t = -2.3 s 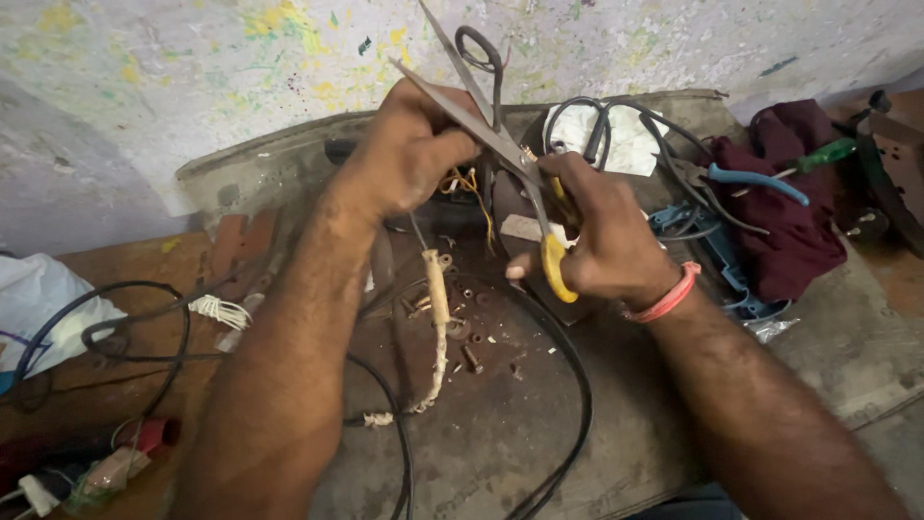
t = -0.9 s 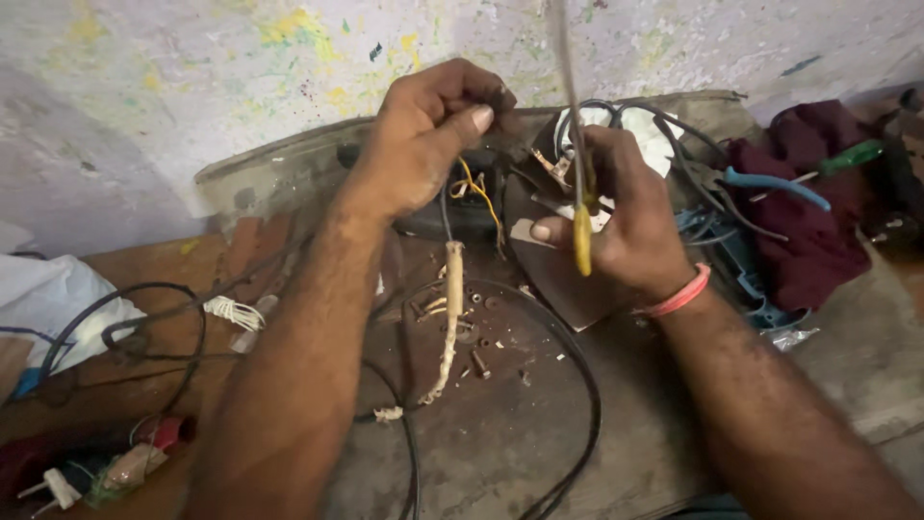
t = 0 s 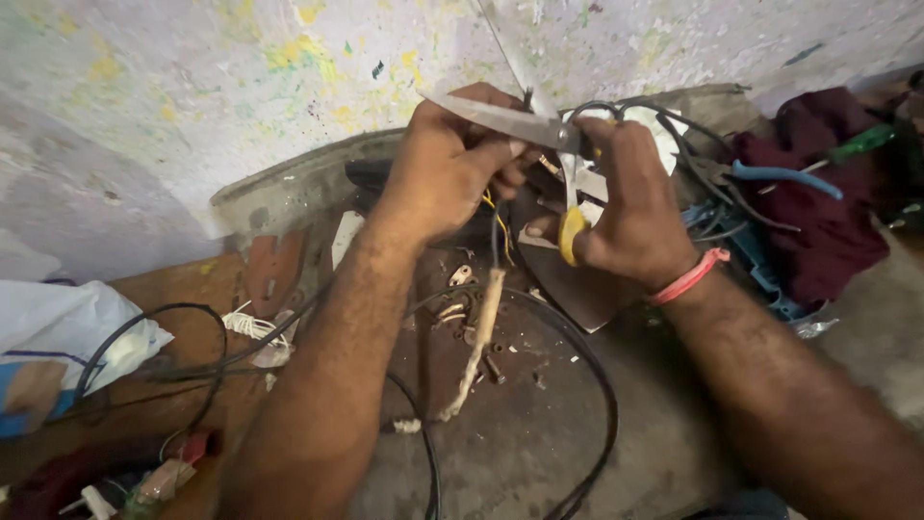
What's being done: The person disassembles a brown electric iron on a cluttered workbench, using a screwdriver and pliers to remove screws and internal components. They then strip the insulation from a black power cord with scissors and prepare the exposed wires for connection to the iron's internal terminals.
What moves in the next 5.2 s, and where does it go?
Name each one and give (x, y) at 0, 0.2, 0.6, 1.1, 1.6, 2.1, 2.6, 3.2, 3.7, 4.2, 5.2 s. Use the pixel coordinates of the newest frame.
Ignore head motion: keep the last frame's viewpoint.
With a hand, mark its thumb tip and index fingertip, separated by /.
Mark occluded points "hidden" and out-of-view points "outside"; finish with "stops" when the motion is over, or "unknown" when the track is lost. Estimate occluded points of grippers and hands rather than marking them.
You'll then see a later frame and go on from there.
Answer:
yellow-handled scissors: (566, 139) (562, 140) (551, 140) (553, 145) (548, 151) (545, 140) (550, 146) (541, 159) (546, 162) stops
black power cord with cream sleeve: (497, 266) (496, 258) (497, 243) (492, 241) (491, 241) (497, 246) (491, 252) (486, 262) (486, 265) (482, 264) (491, 276)
right hand: (532, 230)/(579, 124) (535, 229)/(579, 117) (533, 229)/(572, 120) (530, 233)/(571, 121) (525, 236)/(565, 127) (523, 231)/(564, 126) (530, 237)/(576, 137) (515, 252)/(559, 156) (516, 251)/(559, 158) (517, 249)/(557, 163) (515, 255)/(566, 154)

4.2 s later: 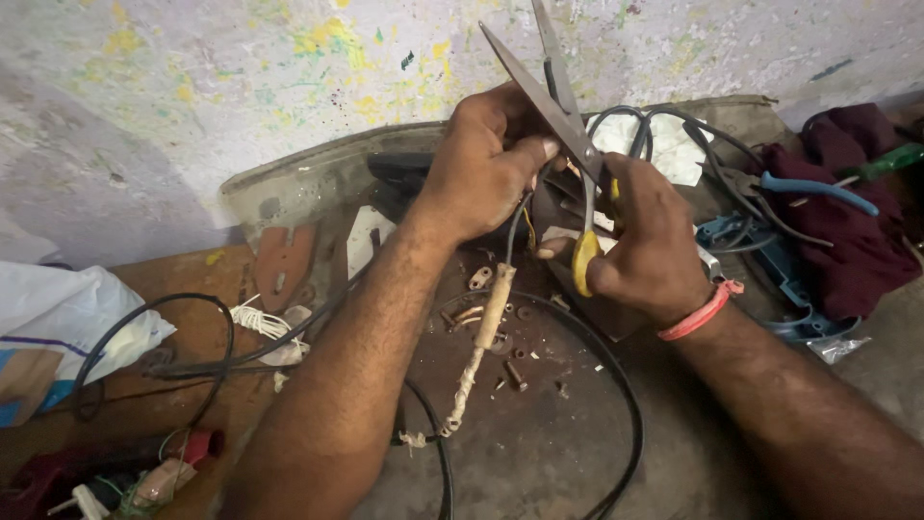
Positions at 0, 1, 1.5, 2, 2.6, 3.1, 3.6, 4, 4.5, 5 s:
yellow-handled scissors: (589, 159) (592, 155) (639, 145) (659, 141) (674, 137) (766, 125) (809, 199) (763, 205) stops
black power cord with cream sleeve: (508, 261) (518, 274) (517, 288) (530, 275) (514, 289) (497, 275) (502, 273) (506, 272) (500, 259) (510, 278)
left hand: (548, 142)/(566, 125) (554, 141)/(566, 135) (569, 143)/(575, 143) (567, 145)/(568, 136) (582, 191)/(594, 185) (579, 171)/(582, 179) (572, 161)/(579, 167) (571, 155)/(576, 158) (566, 143)/(562, 145) (573, 156)/(558, 167)
right hand: (545, 248)/(593, 161) (542, 254)/(603, 152) (569, 220)/(622, 137) (594, 194)/(655, 112) (609, 192)/(664, 114) (700, 155)/(789, 98) (786, 215)/(809, 177) (732, 225)/(739, 200) (584, 144)/(584, 147) (583, 156)/(589, 165)

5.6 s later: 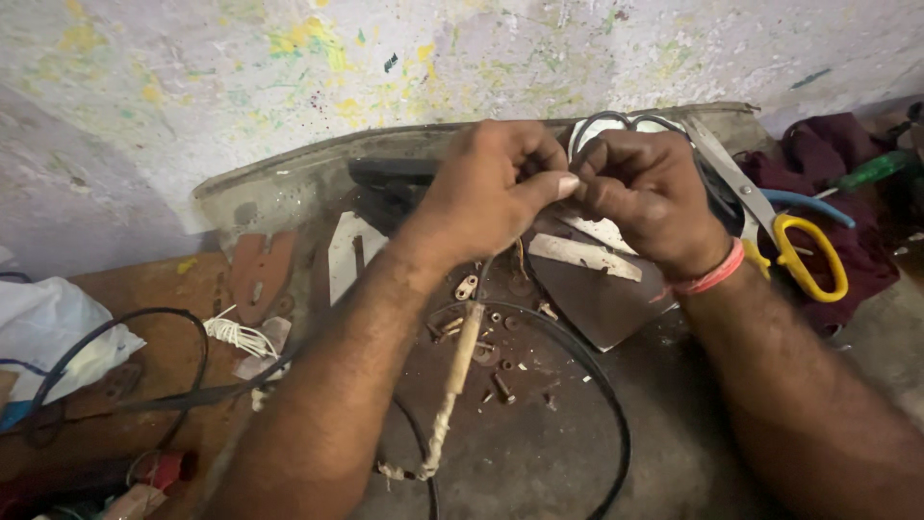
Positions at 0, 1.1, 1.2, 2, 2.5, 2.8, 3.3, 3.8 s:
black power cord with cream sleeve: (476, 299) (485, 294) (501, 306) (522, 299) (516, 298) (525, 308) (515, 298) (352, 294)
left hand: (572, 181)/(560, 178) (559, 170)/(551, 169) (560, 175)/(551, 177) (557, 161)/(551, 160) (559, 174)/(556, 166) (567, 171)/(556, 169) (586, 170)/(569, 161) (453, 121)/(459, 129)
right hand: (587, 187)/(586, 194) (578, 186)/(582, 188) (581, 184)/(582, 181) (575, 167)/(576, 161) (582, 173)/(579, 171) (587, 173)/(580, 177) (615, 155)/(609, 164) (622, 154)/(593, 146)

